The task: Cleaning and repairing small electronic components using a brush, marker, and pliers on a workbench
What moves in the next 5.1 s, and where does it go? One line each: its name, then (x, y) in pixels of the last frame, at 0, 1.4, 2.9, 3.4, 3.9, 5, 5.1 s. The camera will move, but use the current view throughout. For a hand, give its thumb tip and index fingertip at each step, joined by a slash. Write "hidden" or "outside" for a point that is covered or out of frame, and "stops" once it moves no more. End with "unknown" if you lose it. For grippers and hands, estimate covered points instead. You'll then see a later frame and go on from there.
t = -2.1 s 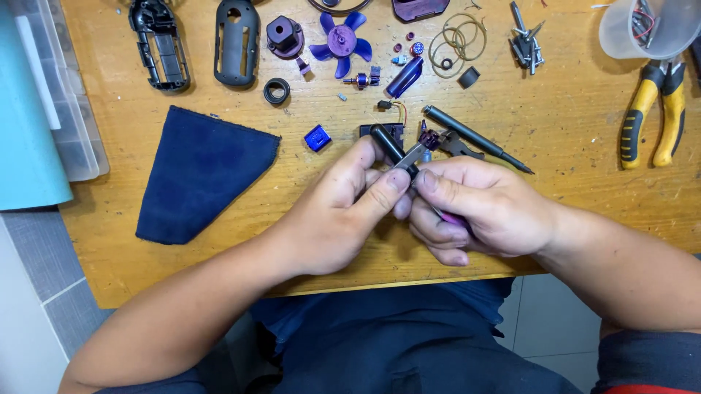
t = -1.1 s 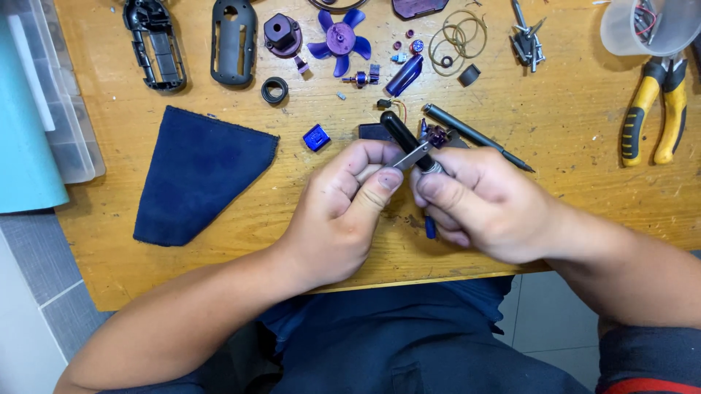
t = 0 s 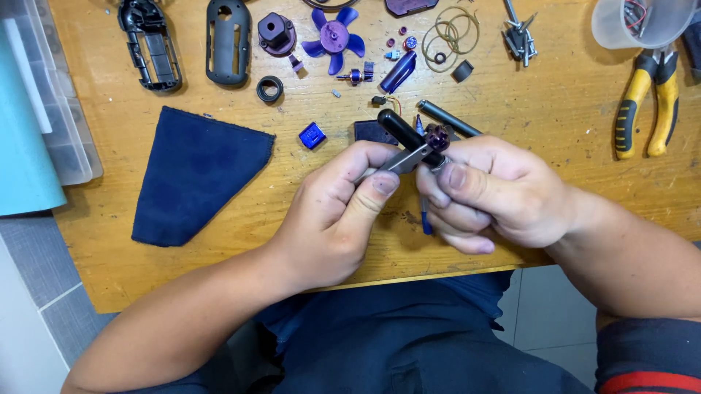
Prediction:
black-handled brush with pink bristles: (438, 163) (426, 167) (412, 173) (417, 186) (428, 193) (421, 199) (424, 198)
small round dark motor part: (438, 137) (426, 145) (414, 140) (417, 145) (424, 154) (415, 158) (417, 158)
left hand: (390, 177)/(406, 170) (385, 170)/(388, 147) (364, 161)/(374, 153) (382, 164)/(382, 154) (365, 178)/(382, 167) (371, 185)/(372, 183) (371, 187)/(373, 187)
right hand: (446, 176)/(447, 209) (425, 181)/(408, 197) (407, 186)/(418, 176) (422, 193)/(405, 218) (442, 192)/(436, 220) (415, 202)/(433, 205) (412, 201)/(445, 214)

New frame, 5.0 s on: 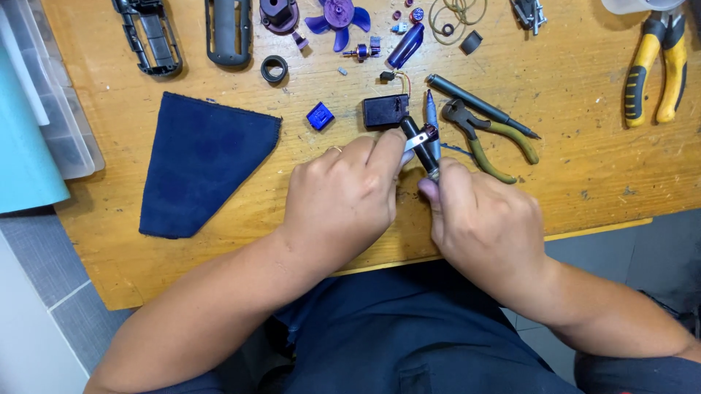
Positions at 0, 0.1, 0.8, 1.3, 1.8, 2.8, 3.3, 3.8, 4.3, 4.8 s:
black-handled brush with pink bristles: (436, 175) (440, 174) (463, 199) (452, 193) (457, 199) (442, 184) (446, 188) (449, 186) (451, 184) (527, 156)
metal tweezers: (409, 144) (410, 144) (431, 159) (418, 151) (424, 154) (408, 146) (409, 148) (408, 146) (408, 144) (400, 139)
small round dark motor part: (430, 131) (432, 131) (461, 145) (443, 139) (448, 142) (423, 138) (424, 140) (423, 136) (422, 136) (418, 130)
left hand: (386, 163)/(387, 160) (386, 164)/(388, 164) (405, 166)/(418, 153) (387, 166)/(394, 170) (395, 166)/(407, 152) (381, 172)/(401, 134) (380, 176)/(400, 143) (383, 172)/(401, 136) (384, 173)/(400, 135) (394, 156)/(390, 146)
right hand: (430, 178)/(448, 180) (428, 177)/(462, 189) (469, 180)/(458, 219) (456, 175)/(444, 209) (452, 197)/(438, 209) (435, 184)/(423, 195) (435, 191)/(434, 205) (434, 191)/(452, 205) (437, 191)/(451, 200) (502, 158)/(504, 138)

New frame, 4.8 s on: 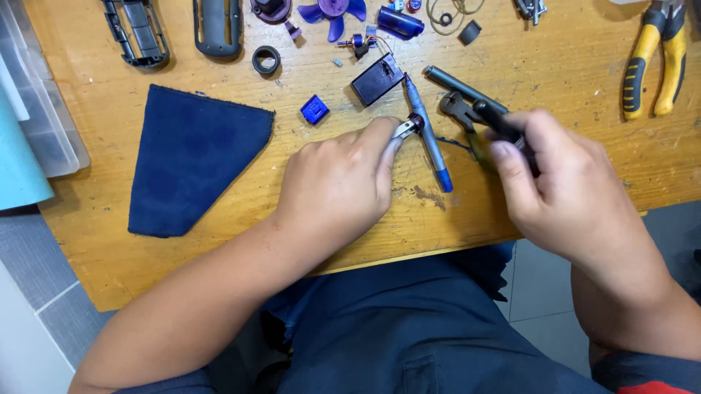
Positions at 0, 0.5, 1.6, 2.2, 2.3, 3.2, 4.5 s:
black-handled brush with pink bristles: (526, 149) (503, 70) (521, 56) stops
metal tweezers: (398, 132) (381, 126) hidden (383, 195) stops
small round dark motor part: (415, 123) (381, 104) (377, 116) (452, 105) (436, 124) (400, 114) (407, 130)
blue and silver marker: (428, 134) (428, 134) (428, 134) (428, 134) (428, 134) (428, 134) (586, 176)
left hand: (392, 150)/(387, 139) (388, 133)/(391, 131) (396, 199)/(397, 197) (367, 116)/(388, 79) (385, 123)/(423, 92) (379, 125)/(415, 108) (383, 147)/(416, 103)
right hand: (501, 152)/(503, 131) (450, 99)/(456, 31) (376, 146)/(399, 110) (436, 136)/(491, 74) (423, 151)/(477, 89) (474, 73)/(481, 59) (504, 181)/(520, 141)

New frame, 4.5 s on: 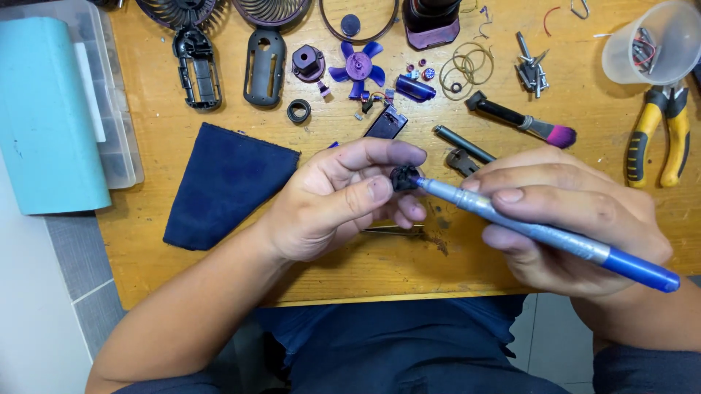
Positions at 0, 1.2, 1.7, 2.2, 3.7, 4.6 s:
blue and silver marker: (542, 234) (545, 243) (545, 244) (542, 243) (535, 257) (530, 244)
left hand: (383, 190)/(417, 156) (389, 193)/(419, 165) stops
right hand: (484, 231)/(497, 199) (490, 239)/(500, 207) (489, 239)/(499, 209) (485, 240)/(494, 208) (485, 250)/(491, 226) (486, 243)/(487, 213)

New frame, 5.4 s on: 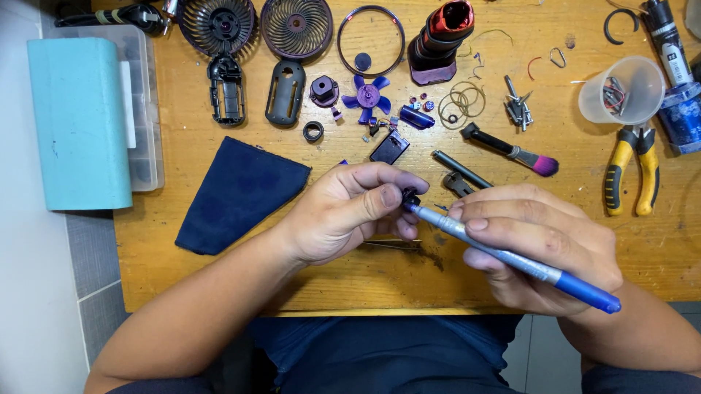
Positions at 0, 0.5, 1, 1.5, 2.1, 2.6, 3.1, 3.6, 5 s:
blue and silver marker: (512, 257) (508, 260) (509, 262) (517, 263) (527, 257) (526, 258) (522, 259) (526, 258) (542, 252)
left hand: (393, 197)/(420, 187) (392, 194)/(418, 186) (393, 196)/(419, 188) (398, 201)/(420, 190) (404, 205)/(422, 191) (406, 206)/(425, 193) (406, 206)/(424, 192) (406, 206)/(425, 192) (398, 204)/(422, 179)
right hand: (470, 257)/(472, 230) (467, 259)/(471, 233) (464, 259)/(470, 235) (475, 261)/(472, 233) (480, 259)/(476, 227) (477, 259)/(474, 229) (478, 262)/(471, 229) (474, 258)/(468, 229) (500, 242)/(501, 217)

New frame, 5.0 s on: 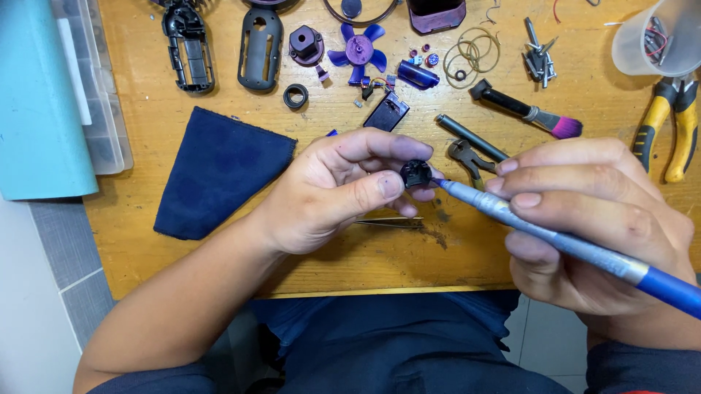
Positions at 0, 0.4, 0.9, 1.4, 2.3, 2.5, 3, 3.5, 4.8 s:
blue and silver marker: (570, 245) (565, 246) (564, 250) (566, 247) (565, 253) (567, 249) (563, 253) (563, 254) (527, 257)
right hand: (516, 232)/(519, 201) (502, 241)/(510, 206) (501, 242)/(509, 209) (506, 237)/(512, 206) (502, 230)/(511, 207) (515, 232)/(518, 204) (503, 238)/(509, 208) (504, 217)/(507, 206) (472, 237)/(479, 210)

